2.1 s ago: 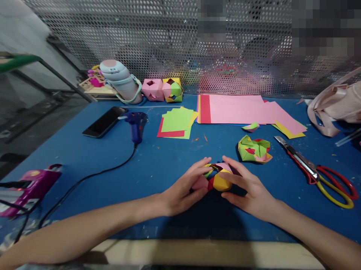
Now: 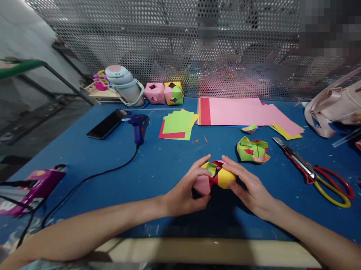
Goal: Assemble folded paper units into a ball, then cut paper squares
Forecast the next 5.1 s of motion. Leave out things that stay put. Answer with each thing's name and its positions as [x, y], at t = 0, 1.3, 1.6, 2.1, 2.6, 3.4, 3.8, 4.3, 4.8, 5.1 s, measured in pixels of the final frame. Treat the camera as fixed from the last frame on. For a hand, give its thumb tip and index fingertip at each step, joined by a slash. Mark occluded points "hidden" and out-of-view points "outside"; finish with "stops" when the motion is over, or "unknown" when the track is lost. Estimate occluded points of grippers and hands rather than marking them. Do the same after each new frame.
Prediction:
left hand: [206, 195]/[213, 178] [209, 192]/[218, 175] [209, 192]/[218, 176] [209, 192]/[218, 173] [209, 194]/[217, 177] [209, 193]/[219, 177] [206, 191]/[219, 178] [207, 194]/[221, 175] [209, 201]/[218, 169] [209, 199]/[209, 165]
right hand: [229, 183]/[220, 166] [229, 184]/[220, 167] [228, 184]/[220, 166] [227, 187]/[220, 165] [226, 187]/[220, 164] [225, 191]/[221, 162] [225, 192]/[222, 163] [223, 196]/[221, 165] [222, 196]/[218, 167] [226, 198]/[219, 174]

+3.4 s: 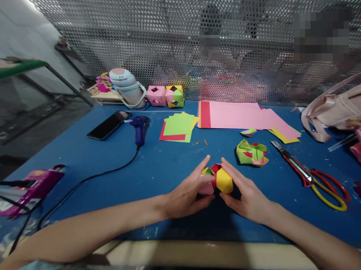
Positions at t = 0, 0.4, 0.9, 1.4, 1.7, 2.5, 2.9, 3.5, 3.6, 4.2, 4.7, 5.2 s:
pink and yellow origami half-ball: [216, 178] [215, 179] [214, 182] [213, 183] [213, 184] [212, 190] [212, 191] [213, 188] [213, 188] [214, 186] stops
left hand: [208, 195]/[219, 179] [206, 194]/[219, 180] [206, 196]/[221, 177] [208, 203]/[218, 171] [208, 201]/[208, 167] [211, 215]/[210, 172] [211, 221]/[213, 174] [210, 215]/[213, 172] [212, 212]/[215, 171] [203, 198]/[209, 167] [205, 185]/[211, 167] [203, 215]/[212, 168]
right hand: [224, 193]/[221, 164] [224, 194]/[222, 165] [222, 198]/[221, 167] [222, 198]/[218, 169] [225, 200]/[219, 176] [225, 206]/[219, 178] [222, 208]/[216, 177] [219, 209]/[223, 168] [219, 208]/[222, 167] [227, 203]/[221, 165] [225, 196]/[221, 163] [224, 202]/[221, 166]

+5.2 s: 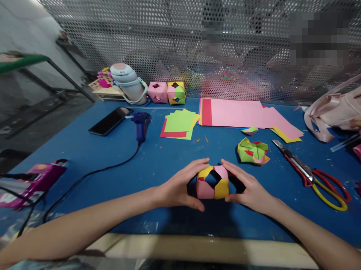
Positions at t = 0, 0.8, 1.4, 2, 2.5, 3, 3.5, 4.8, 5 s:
pink and yellow origami half-ball: [213, 182] [213, 180] [213, 182] [222, 185] [294, 152] [273, 149] [246, 147] [236, 152] [233, 154]
green multicolored origami half-ball: [253, 152] [253, 152] [253, 152] [253, 152] [253, 151] [234, 149] [213, 147] [209, 150] [211, 150]
left hand: [203, 212]/[212, 166] [205, 206]/[214, 167] [198, 171]/[207, 150] [217, 150]/[219, 140] [253, 165]/[255, 134] [232, 153]/[236, 127] [217, 148]/[221, 137] [212, 145]/[211, 136] [213, 144]/[212, 138]
right hand: [224, 199]/[221, 164] [224, 198]/[222, 163] [215, 214]/[202, 171] [220, 203]/[210, 180] [297, 146]/[295, 134] [276, 141]/[273, 134] [248, 139]/[243, 134] [239, 147]/[240, 137] [234, 153]/[238, 139]

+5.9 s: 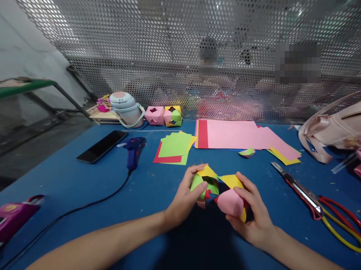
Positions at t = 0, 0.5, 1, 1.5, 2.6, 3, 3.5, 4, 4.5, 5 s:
pink and yellow origami half-ball: [231, 197] [228, 195] [229, 194] [230, 194] [229, 194] [230, 194] [230, 193] [228, 193] stops
right hand: [230, 212]/[235, 189] [226, 213]/[231, 189] [226, 210]/[233, 185] [230, 210]/[233, 187] [229, 208]/[230, 183] [231, 207]/[231, 183] [231, 204]/[230, 182] [229, 206]/[229, 182] [227, 207]/[227, 180] [226, 205]/[226, 179]

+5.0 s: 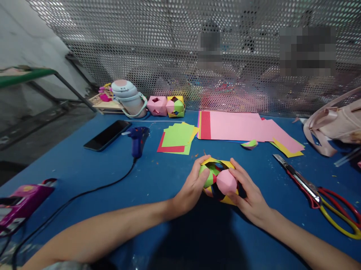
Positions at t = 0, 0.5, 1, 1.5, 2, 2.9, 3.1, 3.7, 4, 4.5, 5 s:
pink and yellow origami half-ball: [227, 181] [227, 181] [229, 182] [228, 184] [226, 184] [228, 188] [228, 187] [231, 177] stops
left hand: [207, 167]/[209, 157] [207, 165]/[209, 155] [210, 169]/[211, 157] [209, 167]/[211, 157] [212, 170]/[213, 160] [216, 196]/[217, 169] [218, 191]/[216, 163] [218, 168]/[213, 151] [216, 163]/[213, 154] [215, 158]/[215, 157] [214, 163]/[207, 147]
right hand: [228, 192]/[228, 169] [228, 193]/[229, 166] [221, 193]/[228, 164] [220, 196]/[232, 165] [220, 197]/[227, 167] [222, 209]/[230, 174] [221, 206]/[230, 170] [233, 170]/[228, 153] [229, 186]/[231, 155] [228, 184]/[226, 159] [227, 182]/[227, 156]

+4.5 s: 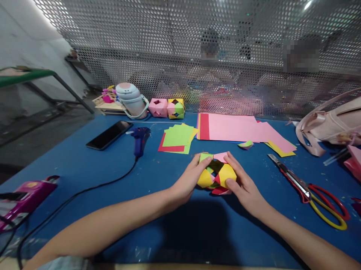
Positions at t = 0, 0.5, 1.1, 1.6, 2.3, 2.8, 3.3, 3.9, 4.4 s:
pink and yellow origami half-ball: [225, 173] [226, 172] [225, 172] [224, 174] [224, 176] [230, 173] [229, 172] [229, 167] [232, 167]
green multicolored origami half-ball: [206, 171] [208, 170] [208, 170] [209, 172] [209, 175] [216, 172] [212, 171] [212, 166] [213, 167]
left hand: [213, 156]/[213, 156] [212, 160]/[205, 147] [213, 159]/[205, 147] [209, 155]/[212, 154] [211, 158]/[211, 150] [215, 160]/[211, 145] [212, 158]/[212, 147] [218, 170]/[209, 143] [220, 178]/[214, 148]
right hand: [225, 179]/[223, 157] [224, 178]/[224, 154] [221, 178]/[226, 153] [217, 181]/[226, 152] [223, 178]/[222, 156] [236, 161]/[230, 151] [226, 177]/[233, 149] [222, 182]/[234, 150] [229, 174]/[234, 151]

